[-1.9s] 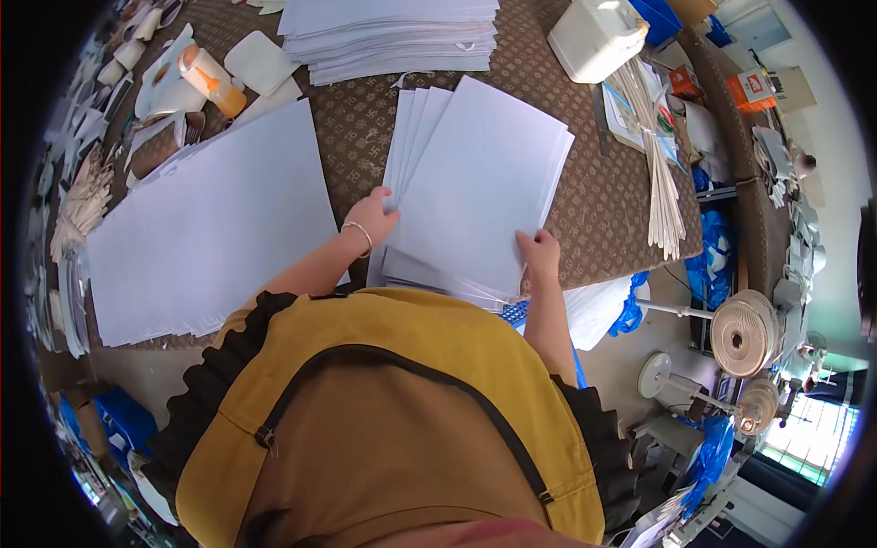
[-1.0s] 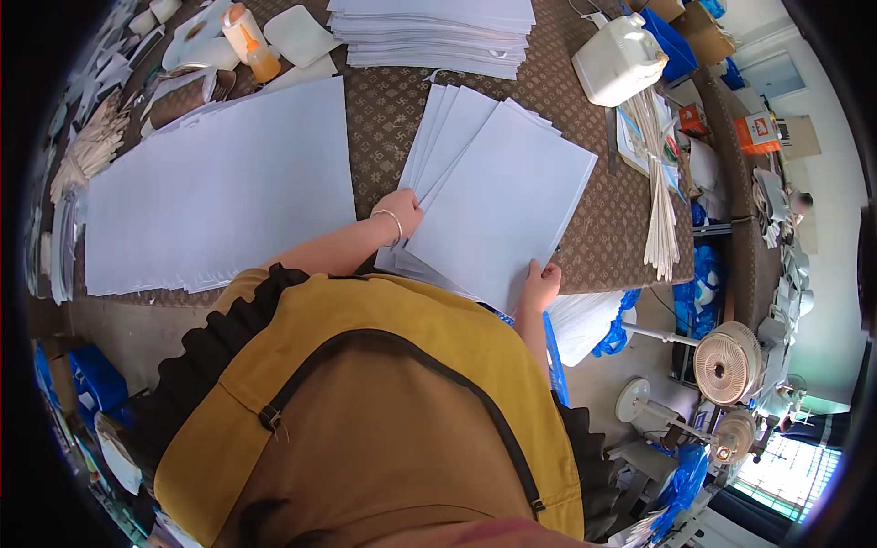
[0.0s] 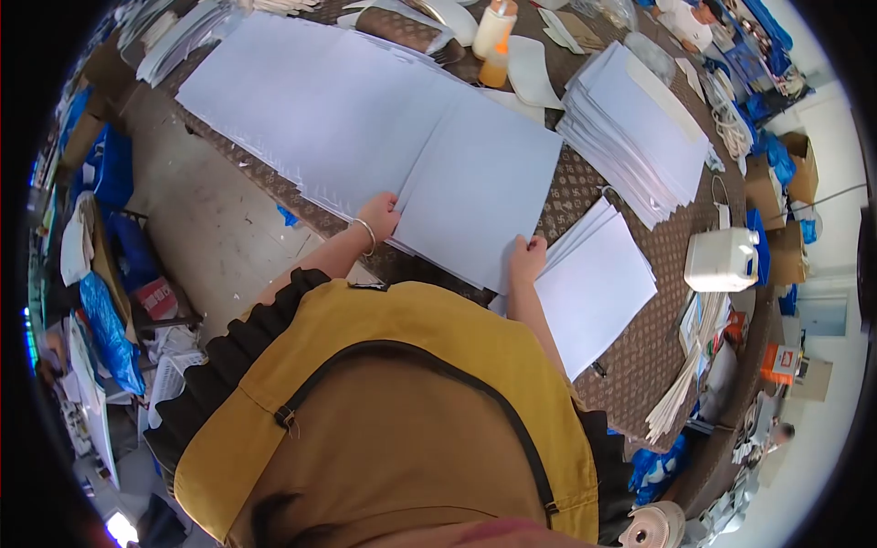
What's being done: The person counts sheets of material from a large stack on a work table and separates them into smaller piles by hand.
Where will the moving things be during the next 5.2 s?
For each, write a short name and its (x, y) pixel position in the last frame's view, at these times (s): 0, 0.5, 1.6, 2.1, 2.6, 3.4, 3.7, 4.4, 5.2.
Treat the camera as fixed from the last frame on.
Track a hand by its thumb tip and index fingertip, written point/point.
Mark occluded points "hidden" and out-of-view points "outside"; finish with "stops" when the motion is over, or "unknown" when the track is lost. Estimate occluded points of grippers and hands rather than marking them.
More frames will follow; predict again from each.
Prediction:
first batch of white sheets: (478, 189) (480, 185) (471, 182) (470, 187) (418, 142) stops
second batch of white sheets: (592, 288) (592, 288) (592, 288) (592, 288) (576, 296) (588, 295) (601, 283) (499, 190) (505, 199)
left hand: (393, 212)/(393, 199) (394, 215)/(400, 188) (383, 204)/(382, 186) (381, 202)/(377, 200) (496, 237)/(499, 226) (554, 284)/(566, 254) (571, 284)/(599, 243) (438, 201)/(431, 166) (437, 198)/(431, 170)
right hand: (521, 235)/(528, 241) (522, 237)/(530, 242) (510, 242)/(529, 235) (521, 250)/(539, 244) (592, 346)/(601, 353) (587, 340)/(590, 342) (590, 327)/(587, 324) (530, 233)/(537, 229) (538, 244)/(545, 241)

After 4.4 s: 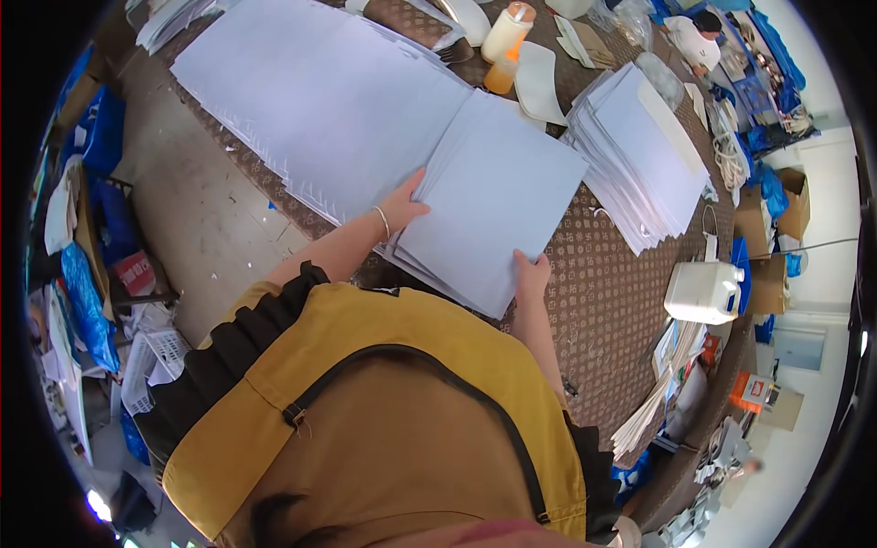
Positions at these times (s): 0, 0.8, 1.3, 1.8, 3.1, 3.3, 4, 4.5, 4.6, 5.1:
second batch of white sheets: (491, 203) (496, 212) (496, 214) (493, 211) (498, 218) stops
left hand: (427, 210)/(424, 171) (426, 205)/(423, 175) (421, 193)/(425, 182) (416, 182)/(420, 172) (432, 205)/(435, 187) (426, 201)/(431, 186) (425, 212)/(442, 196) (432, 207)/(442, 192) (435, 205)/(442, 192) (437, 199)/(439, 190)
right hand: (516, 250)/(524, 246) (523, 262)/(531, 259) (529, 264)/(537, 260) (527, 257)/(536, 253) (530, 267)/(536, 263) (527, 270)/(535, 266) (537, 263)/(546, 264) (544, 268)/(551, 269) stops

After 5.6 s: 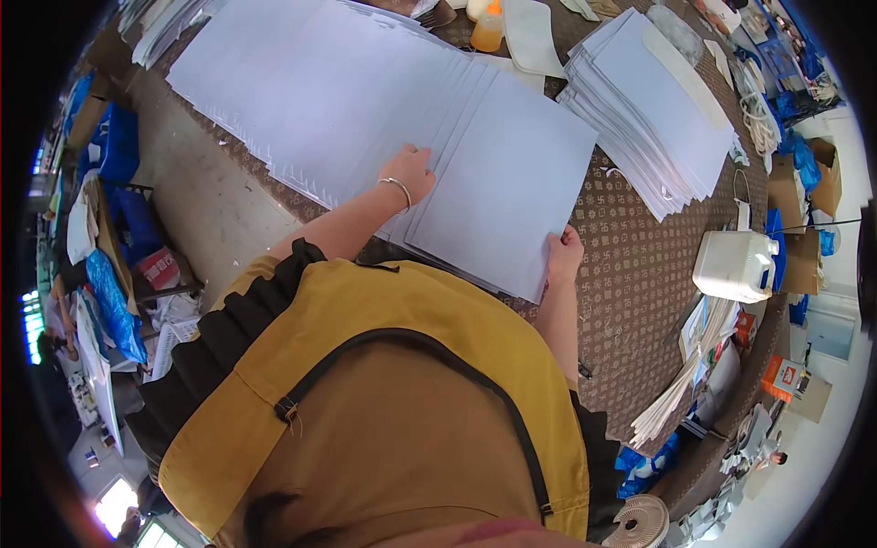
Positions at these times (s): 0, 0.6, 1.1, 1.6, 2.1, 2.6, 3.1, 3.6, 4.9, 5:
second batch of white sheets: (499, 182) (498, 178) (489, 171) (507, 180) (526, 174) (519, 170) (514, 176) (505, 186) (488, 169) (490, 166)
left hand: (426, 170)/(425, 154) (444, 196)/(447, 168) unknown
right hand: (550, 234)/(553, 225) (552, 231)/(558, 225) (548, 230)/(564, 219) (546, 240)/(570, 233) (464, 306)/(473, 307) (493, 269)/(490, 282) (531, 286)/(524, 293) (538, 301)/(535, 306) (422, 252)/(422, 230) (419, 251)/(416, 230)

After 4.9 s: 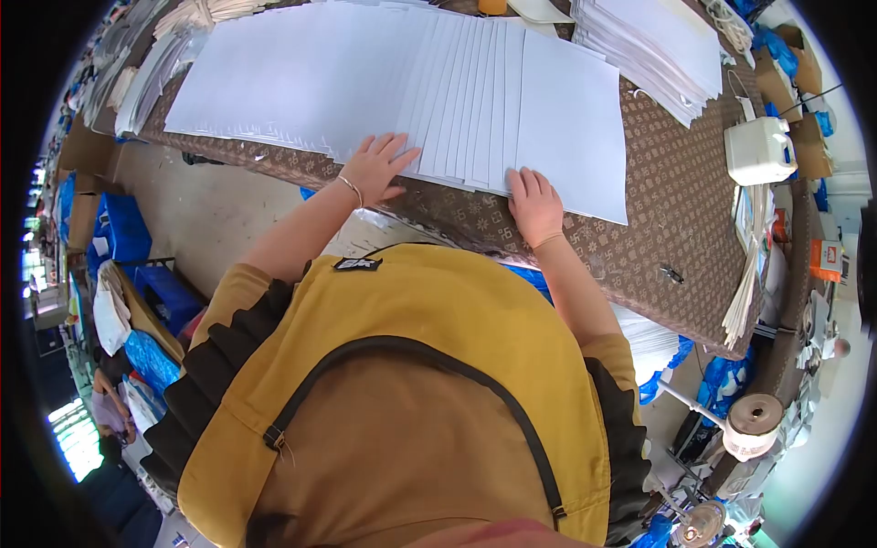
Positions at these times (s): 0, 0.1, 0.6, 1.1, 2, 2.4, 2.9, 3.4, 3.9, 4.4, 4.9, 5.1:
left hand: (400, 180)/(417, 146) (402, 174)/(421, 145) (411, 163)/(430, 143) (406, 164)/(426, 145) (293, 303)/(290, 290) (251, 319)/(248, 311) (207, 287)/(207, 282) (137, 112)/(131, 100) (139, 89)/(143, 84) (140, 92)/(137, 85) stops
right hand: (518, 195)/(516, 172) (516, 193)/(510, 172) (514, 190)/(509, 164) (509, 195)/(507, 172) (277, 143)/(280, 141) unknown

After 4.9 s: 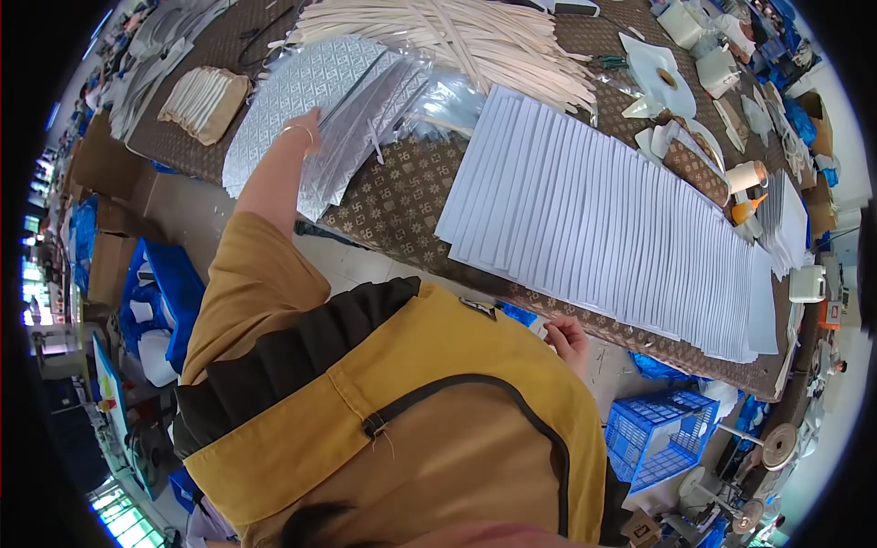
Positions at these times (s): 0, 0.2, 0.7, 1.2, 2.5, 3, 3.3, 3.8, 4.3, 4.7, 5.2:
third batch of white sheets: (295, 110) (298, 108) (269, 90) (523, 135) (790, 359) (750, 318) (753, 320) (750, 310) (748, 313) (754, 312) (753, 302)
left hand: (325, 142)/(314, 124) (313, 134)/(303, 130) (243, 75)/(253, 61) (419, 48)/(492, 13) (774, 345)/(778, 335) (751, 327)/(746, 312) (762, 332)/(762, 319) (751, 321)/(748, 303) (748, 330)/(746, 311) (749, 329)/(756, 313) (754, 331)/(757, 316)
right hand: (550, 328)/(552, 325) (552, 332)/(554, 330) (528, 328)/(530, 327) (542, 341)/(540, 333) (798, 387)/(800, 387) (756, 348)/(755, 347) (759, 345)/(756, 341) (761, 343)/(760, 335) (757, 352)/(756, 345) (780, 312)/(775, 310) (777, 258)/(765, 257)

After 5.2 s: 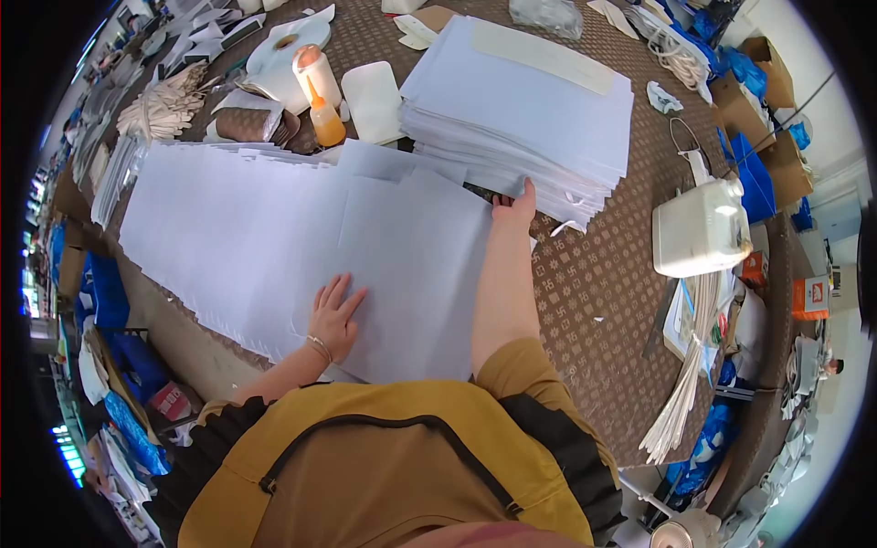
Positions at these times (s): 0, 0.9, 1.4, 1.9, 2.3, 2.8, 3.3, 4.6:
second batch of white sheets: (359, 164) (359, 164) (359, 164) (359, 164) (364, 203) (361, 222) (343, 224) (348, 229)
third batch of white sheets: (411, 274) (411, 274) (423, 284) (432, 291) (426, 297) (425, 304) (439, 294) (429, 299)
tall stack of white sheets: (518, 112) (519, 84) (510, 96) stops
left hand: (346, 322)/(361, 293) (344, 322)/(360, 292) (342, 311)/(337, 273) (327, 281)/(321, 256) (307, 284)/(305, 267) (323, 313)/(327, 294) (325, 306)/(310, 284) (319, 321)/(304, 286)
right hand: (530, 176)/(519, 187) (515, 139)/(509, 148) (468, 349)/(493, 332) (477, 331)/(490, 325) (465, 353)/(472, 350) (473, 356)/(479, 354) (522, 419)/(541, 410) (500, 344)/(509, 339)

